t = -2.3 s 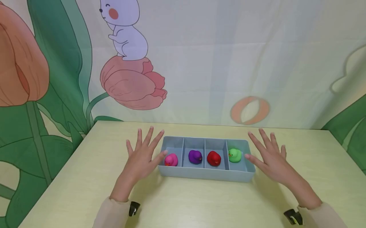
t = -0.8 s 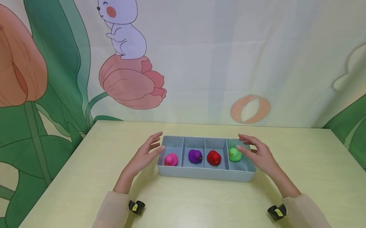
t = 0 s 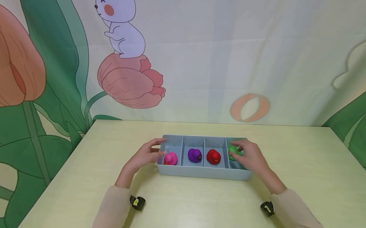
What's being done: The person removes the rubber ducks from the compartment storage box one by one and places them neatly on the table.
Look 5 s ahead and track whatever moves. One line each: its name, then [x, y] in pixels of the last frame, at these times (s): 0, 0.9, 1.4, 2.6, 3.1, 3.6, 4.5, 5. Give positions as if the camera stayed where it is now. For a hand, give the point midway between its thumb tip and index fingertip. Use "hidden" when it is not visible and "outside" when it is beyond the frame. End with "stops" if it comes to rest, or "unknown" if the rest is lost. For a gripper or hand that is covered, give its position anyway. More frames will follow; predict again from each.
green rubber duck: [233, 153] [232, 152] [234, 151] [256, 134] [258, 137] [254, 137] [250, 136] [250, 137]
right hand: [227, 146] [227, 149] [228, 148] [251, 133] [253, 135] [250, 135] [246, 135] [246, 135]

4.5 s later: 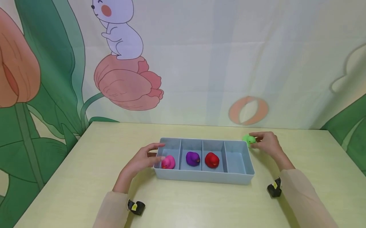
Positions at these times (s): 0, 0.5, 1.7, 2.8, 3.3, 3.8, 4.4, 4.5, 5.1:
right hand: [245, 137] [245, 138] [248, 137] [222, 150] [214, 152] [210, 154] stops

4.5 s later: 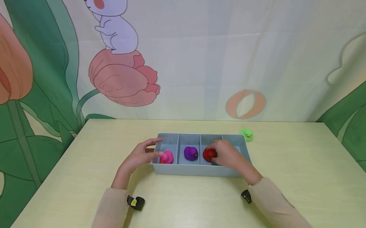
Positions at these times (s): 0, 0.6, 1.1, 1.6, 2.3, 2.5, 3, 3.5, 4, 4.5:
red rubber duck: [209, 154] [210, 153] [210, 148] [222, 142] [247, 132] [254, 129] [264, 131] [263, 137] stops
right hand: [207, 152] [207, 150] [209, 145] [220, 137] [243, 127] [250, 125] [259, 126] [259, 132] stops

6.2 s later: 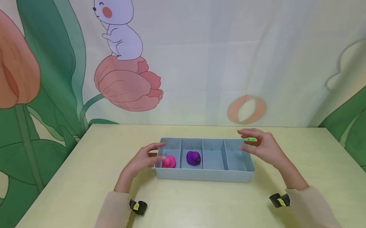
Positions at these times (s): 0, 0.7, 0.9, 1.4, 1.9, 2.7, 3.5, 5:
purple rubber duck: [193, 158] [193, 158] [193, 158] [193, 158] [193, 157] [192, 157] [192, 153] [219, 142]
right hand: [234, 138] [206, 144] [201, 146] [193, 149] [191, 152] [194, 153] [192, 151] [218, 140]

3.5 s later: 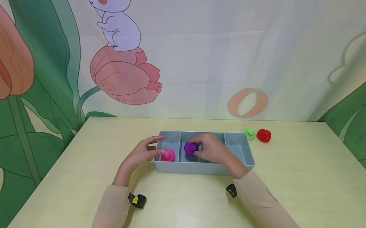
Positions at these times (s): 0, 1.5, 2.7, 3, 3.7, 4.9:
purple rubber duck: [191, 148] [220, 137] [260, 132] [269, 133] [280, 135] [280, 137]
right hand: [191, 146] [218, 136] [256, 130] [264, 130] [274, 131] [274, 133]

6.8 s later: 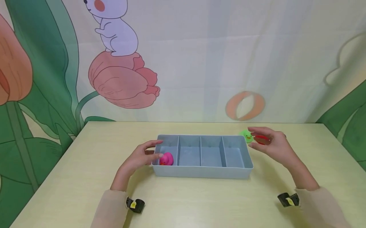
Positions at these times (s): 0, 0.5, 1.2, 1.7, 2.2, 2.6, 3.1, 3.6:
right hand: [243, 134] [217, 139] [182, 145] [172, 148] [164, 154] stops

